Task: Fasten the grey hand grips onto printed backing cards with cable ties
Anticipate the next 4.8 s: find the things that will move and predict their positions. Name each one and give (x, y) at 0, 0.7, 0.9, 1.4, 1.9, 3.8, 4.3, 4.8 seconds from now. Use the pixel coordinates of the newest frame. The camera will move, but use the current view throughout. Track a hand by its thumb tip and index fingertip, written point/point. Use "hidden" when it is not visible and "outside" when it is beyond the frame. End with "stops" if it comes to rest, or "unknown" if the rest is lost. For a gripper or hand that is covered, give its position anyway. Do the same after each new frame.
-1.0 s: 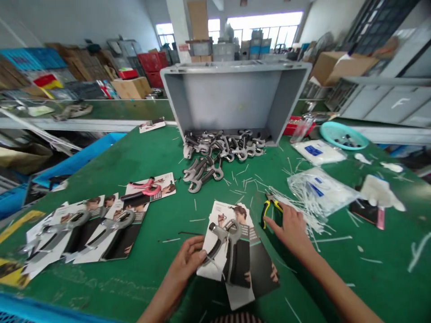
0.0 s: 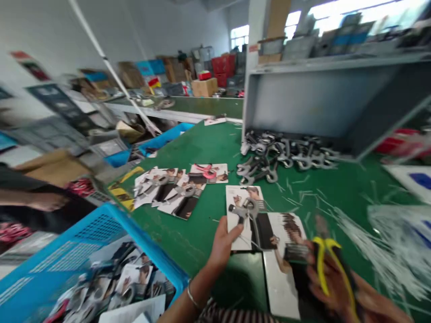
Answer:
yellow-handled cutting pliers: (328, 256) (309, 249) (308, 250) (307, 254) (301, 264) hidden hidden (349, 281)
grey hand grip on backing card: (246, 218) (268, 233) (268, 236) (271, 241) (254, 201) (176, 180) (170, 181) (170, 181)
pink hand grip on backing card: (209, 173) (209, 173) (209, 173) (209, 173) (209, 173) (209, 173) (208, 164) (288, 237)
left hand: (246, 228)/(242, 221) (270, 239)/(264, 230) (270, 241)/(265, 232) (272, 244)/(266, 235) (260, 217)/(255, 211) (199, 183)/(201, 177) (205, 172)/(204, 168) (277, 260)/(281, 247)
right hand: (333, 278)/(311, 259) (312, 262)/(305, 236) (311, 263)/(303, 236) (310, 264)/(302, 244) (290, 278)/(283, 262) unknown

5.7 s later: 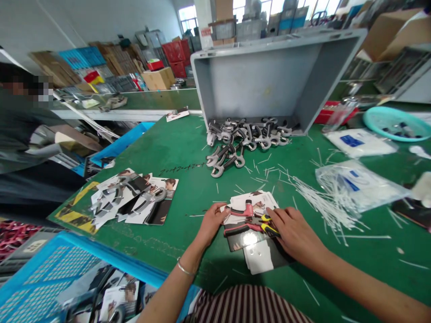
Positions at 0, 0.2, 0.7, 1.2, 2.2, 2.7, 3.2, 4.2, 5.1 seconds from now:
yellow-handled cutting pliers: (267, 223) (268, 222) (266, 221) (267, 227) (250, 216) (275, 213) (303, 236) stops
pink hand grip on backing card: (246, 220) (247, 219) (247, 220) (247, 221) (244, 223) (226, 215) (139, 183) stops
printed backing card: (264, 253) (264, 253) (264, 253) (264, 253) (264, 253) (264, 253) (264, 253) (263, 218) (257, 215)
white cable tie: hidden hidden hidden hidden hidden hidden hidden (285, 188) (256, 217)
stack of printed backing cards: hidden hidden hidden hidden hidden hidden hidden (260, 249) (262, 214)
left hand: (231, 209)/(228, 206) (230, 209)/(228, 206) (228, 209)/(228, 206) (229, 209)/(228, 207) (226, 207)/(228, 208) (210, 202)/(212, 204) unknown
right hand: (279, 228)/(268, 211) (280, 226)/(269, 210) (279, 223)/(267, 210) (269, 233)/(266, 229) (254, 220)/(250, 210) (268, 223)/(262, 209) (304, 222)/(300, 214) (290, 192)/(288, 196) (256, 219)/(252, 221)

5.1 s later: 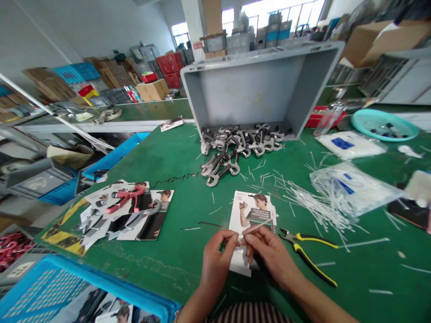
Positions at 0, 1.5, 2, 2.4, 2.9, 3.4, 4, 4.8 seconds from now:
printed backing card: (252, 229) (224, 245) (225, 249) (229, 256) (229, 258) (229, 259) (227, 258) (244, 232)
white cable tie: (252, 230) (249, 232) (248, 236) (240, 242) (236, 248) (234, 251) (230, 249) hidden
left hand: (233, 237)/(235, 239) (218, 238)/(221, 234) (219, 237)/(223, 243) (217, 259)/(221, 251) (221, 257)/(225, 253) (220, 261)/(224, 264) (220, 251)/(217, 237) (223, 241)/(224, 232)
right hand: (252, 232)/(248, 233) (241, 237)/(239, 236) (234, 240)/(232, 241) (239, 242)/(238, 243) (237, 249)/(235, 251) (235, 251)/(227, 253) (231, 252)/(231, 256) (284, 188)/(283, 189)

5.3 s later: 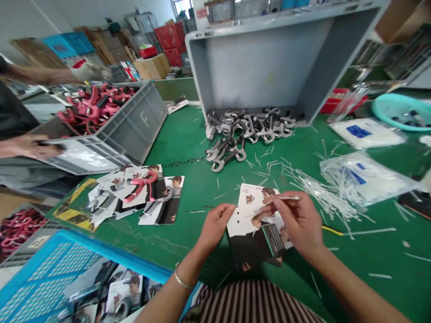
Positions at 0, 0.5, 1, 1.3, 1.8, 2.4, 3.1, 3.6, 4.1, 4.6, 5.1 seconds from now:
printed backing card: (255, 230) (253, 234) (255, 233) (255, 232) (252, 236) (255, 239) (254, 217) stops
grey hand grip: (237, 151) (237, 151) (237, 151) (237, 151) (237, 151) (237, 151) (237, 151) (244, 149) (265, 219) (257, 218) (257, 218)
white cable tie: (283, 199) (253, 208) (253, 203) (253, 201) (246, 211) (247, 224) (252, 236) (255, 239) hidden hidden hidden
left hand: (236, 207)/(240, 212) (238, 205)/(241, 213) (237, 218)/(236, 216) (230, 242)/(240, 240) (239, 220)/(245, 218) (226, 213)/(232, 212) (236, 229)/(233, 219) (232, 235)/(228, 221) (248, 210)/(257, 191) (246, 216)/(251, 203) (254, 207)/(257, 206)
right hand: (280, 202)/(282, 199) (254, 211)/(251, 209) (248, 207)/(248, 208) (249, 204)/(249, 206) (247, 212)/(243, 213) (242, 226)/(242, 225) (272, 173)/(266, 174) (250, 157)/(251, 156) (270, 188)/(263, 199) (267, 225)/(264, 209) (257, 224)/(256, 225)

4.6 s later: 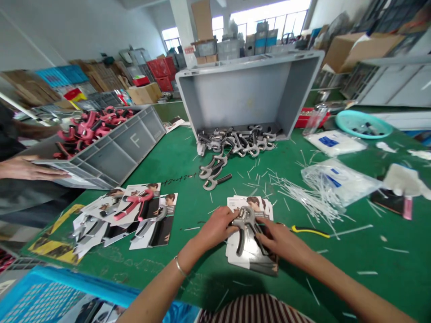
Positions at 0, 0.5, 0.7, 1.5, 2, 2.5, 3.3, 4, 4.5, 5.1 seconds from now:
left hand: (238, 227)/(242, 213) (244, 217)/(247, 216) (242, 213)/(250, 208) (248, 220)/(250, 220) (247, 222)/(250, 221) (247, 221)/(248, 225) (231, 249)/(231, 247) (239, 246)/(240, 246) (241, 247)/(241, 247) (239, 248)/(239, 253)
right hand: (258, 233)/(255, 218) (249, 233)/(248, 234) (250, 229)/(249, 230) (251, 231)/(250, 235) (249, 230)/(248, 234) (251, 223)/(249, 219) (245, 250)/(244, 253) (249, 247)/(252, 250) (245, 245)/(248, 250) (241, 249)/(243, 249)

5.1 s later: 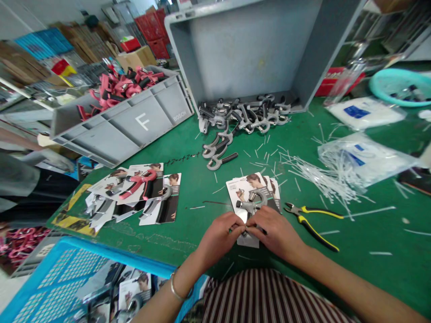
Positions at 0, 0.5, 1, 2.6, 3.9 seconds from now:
yellow-handled cutting pliers: (306, 216) (306, 216) (304, 215) (277, 273) (299, 254)
grey hand grip: (251, 209) (253, 206) (248, 205) (246, 198) hidden
left hand: (244, 228)/(245, 233) (244, 232)/(240, 219) (225, 205)/(225, 201) (236, 205)/(236, 202) unknown
right hand: (246, 230)/(249, 229) (247, 223)/(248, 226) (300, 233)/(306, 203) (279, 257)/(274, 253) (306, 200)/(300, 196)

